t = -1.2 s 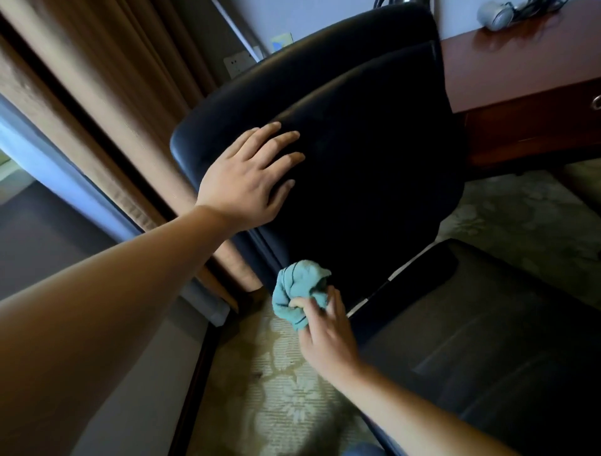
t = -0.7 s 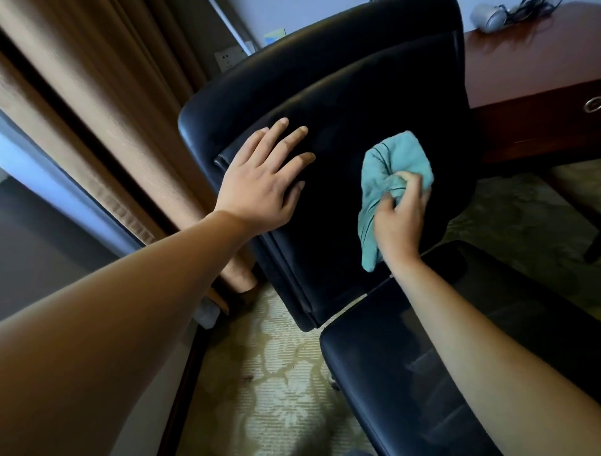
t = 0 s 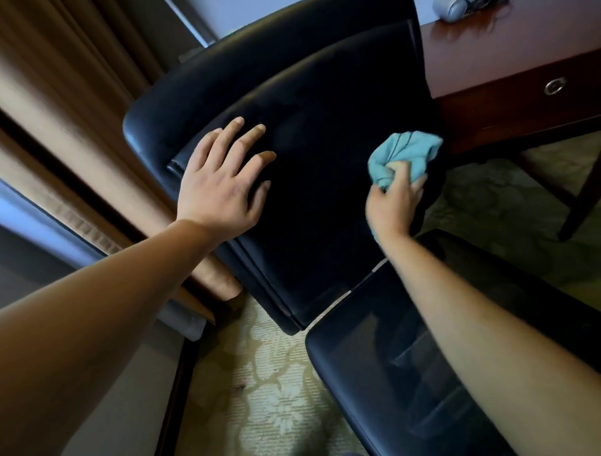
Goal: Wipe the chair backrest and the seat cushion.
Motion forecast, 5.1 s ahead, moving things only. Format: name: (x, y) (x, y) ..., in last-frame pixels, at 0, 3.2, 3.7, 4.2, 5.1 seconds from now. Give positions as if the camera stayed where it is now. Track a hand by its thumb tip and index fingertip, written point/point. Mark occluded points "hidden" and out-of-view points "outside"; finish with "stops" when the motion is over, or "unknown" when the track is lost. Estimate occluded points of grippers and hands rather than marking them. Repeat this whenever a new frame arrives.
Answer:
teal cleaning cloth: (402, 158) hidden (351, 260) (417, 325) (418, 355)
black leather swivel chair: (352, 259) (357, 242) (362, 230) (376, 275) (384, 280)
left hand: (265, 176)/(263, 149) (319, 195)/(325, 175) (303, 224)/(322, 198) (355, 365)/(330, 329) (389, 417)/(369, 424)

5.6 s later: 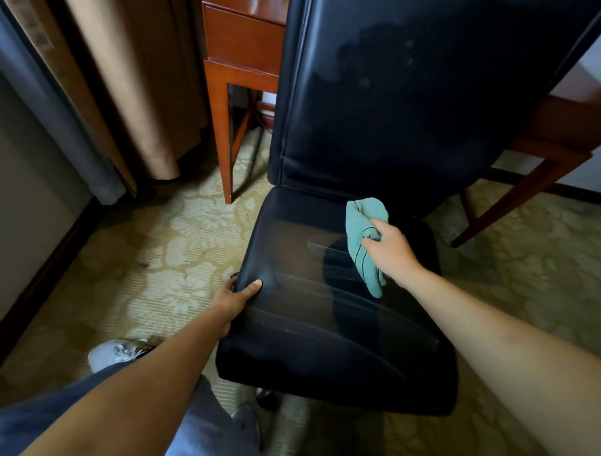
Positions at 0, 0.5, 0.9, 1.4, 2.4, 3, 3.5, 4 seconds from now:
teal cleaning cloth: (364, 240) (352, 242) (313, 213) (309, 214) (301, 197) (273, 188) (253, 242) (244, 185)
black leather swivel chair: (343, 193) (329, 195) (323, 187) (310, 185) (319, 183) (315, 184) (312, 188) (310, 184)
left hand: (262, 283)/(247, 279) (235, 288)/(228, 285) (224, 290)/(213, 282) (255, 235)/(252, 217) (257, 234)/(254, 215) (251, 234)/(246, 211) (230, 235)/(222, 213) (223, 238)/(211, 213)
right hand: (365, 239)/(358, 232) (357, 252)/(349, 235) (328, 230)/(314, 215) (315, 229)/(310, 217) (308, 211)/(304, 201) (281, 199)/(274, 188) (271, 254)/(253, 240) (254, 200)/(247, 189)

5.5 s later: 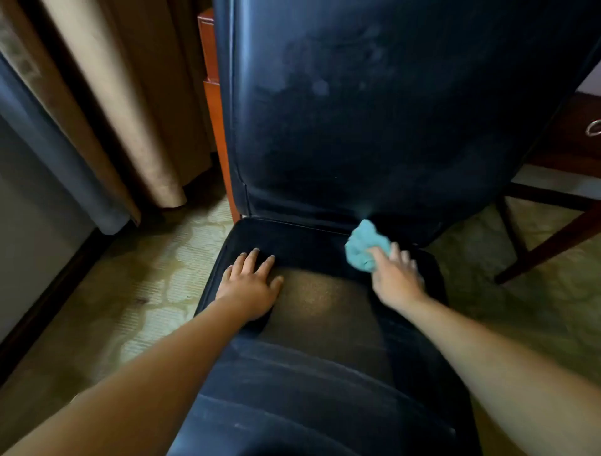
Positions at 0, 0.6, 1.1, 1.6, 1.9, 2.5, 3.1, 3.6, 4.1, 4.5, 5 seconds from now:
teal cleaning cloth: (367, 247) (289, 259) (315, 232) (401, 244) (387, 321) (419, 244) (402, 296) (383, 320) (366, 253) (332, 298) (311, 276)
black leather swivel chair: (338, 226) (338, 223) (342, 222) (346, 225) (349, 229) (341, 227) (349, 235) (342, 233) stops
left hand: (281, 273)/(271, 249) (278, 280)/(268, 253) (281, 277)/(272, 251) (287, 277)/(277, 250) (289, 275)/(282, 246) (329, 283)/(321, 258) (334, 286)/(328, 260) (331, 282)/(325, 256) (328, 274)/(330, 255) (299, 263)/(303, 245) (239, 271)/(244, 250)
right hand: (379, 270)/(371, 250) (296, 283)/(287, 258) (308, 251)/(314, 234) (413, 262)/(408, 245) (402, 349)/(389, 323) (424, 263)/(421, 245) (423, 325)/(411, 303) (399, 350)/(382, 324) (375, 276)/(369, 254) (345, 323)/(329, 299) (327, 298)/(315, 277)

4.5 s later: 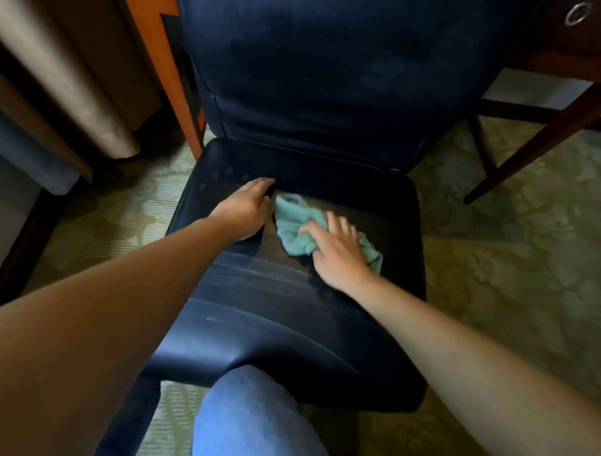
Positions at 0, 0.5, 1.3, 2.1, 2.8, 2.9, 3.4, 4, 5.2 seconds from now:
teal cleaning cloth: (305, 228) (282, 210) (242, 266) (203, 305) (196, 190) (179, 234) (164, 177) (172, 310) (173, 214)
black leather swivel chair: (315, 158) (312, 162) (307, 163) (301, 163) (307, 185) (314, 185) (310, 194) (331, 209) (337, 267)
left hand: (267, 197)/(270, 178) (205, 212)/(208, 191) (187, 212)/(191, 198) (159, 235)/(168, 228) (121, 237)/(136, 245) (122, 254)/(130, 243) (135, 236)/(134, 221) (134, 259)/(114, 242) (158, 254)/(177, 263)
right hand: (320, 250)/(302, 230) (300, 229)/(287, 210) (268, 282)/(245, 266) (232, 320)/(201, 311) (215, 210)/(200, 195) (203, 255)/(182, 239) (179, 193)/(170, 179) (199, 323)/(170, 314) (197, 230)/(176, 216)

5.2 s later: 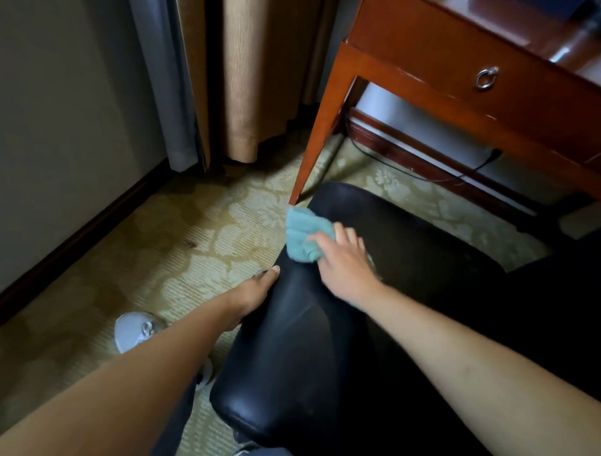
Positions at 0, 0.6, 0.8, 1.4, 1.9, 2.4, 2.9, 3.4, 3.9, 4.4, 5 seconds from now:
teal cleaning cloth: (310, 236) (287, 241) (282, 246) (285, 225) (291, 321) (307, 210) (274, 337) (272, 219) (243, 268) (215, 261) (292, 216)
black leather swivel chair: (460, 357) (455, 351) (451, 355) (428, 339) (473, 394) (439, 397) (458, 384) (408, 364) (411, 352) (399, 333) (383, 330)
left hand: (279, 266)/(280, 278) (286, 258)/(288, 281) (282, 264)/(287, 285) (281, 252)/(284, 273) (255, 299)/(266, 330) (246, 256)/(254, 272) (239, 256)/(242, 267) (227, 249)/(261, 260) (204, 256)/(250, 270) (202, 251)/(247, 267) (199, 257)/(242, 292)
right hand: (325, 259)/(311, 239) (298, 254)/(283, 240) (299, 255)/(284, 241) (289, 222)/(285, 224) (313, 351)/(289, 330) (315, 221)/(309, 209) (299, 365)/(277, 346) (286, 232)/(273, 220) (262, 286)/(249, 269) (231, 271)/(211, 261) (294, 218)/(295, 214)

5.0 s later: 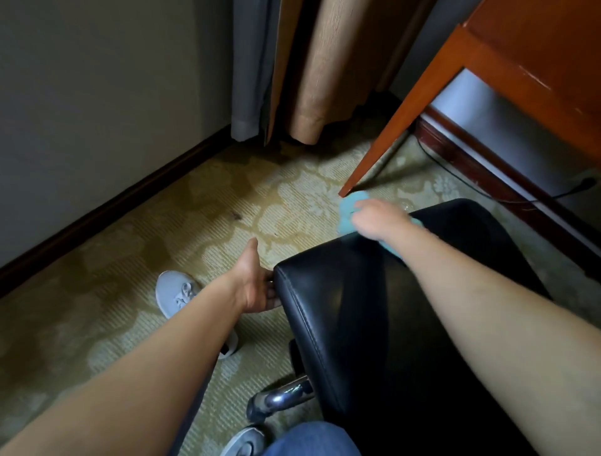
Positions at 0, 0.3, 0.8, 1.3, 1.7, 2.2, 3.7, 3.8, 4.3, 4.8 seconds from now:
teal cleaning cloth: (357, 212) (262, 258) (365, 247) outside outside outside outside outside outside outside
black leather swivel chair: (441, 362) (453, 367) (512, 434) outside outside outside outside outside outside outside
left hand: (255, 237)/(289, 281) (248, 246)/(279, 281) (295, 250)/(295, 273) (394, 425)/(351, 380) outside/(402, 437) (466, 418)/(479, 362) outside outside outside outside/(579, 431)
right hand: (361, 217)/(359, 210) (268, 260)/(270, 255) (369, 276)/(360, 253) outside outside outside outside outside outside outside

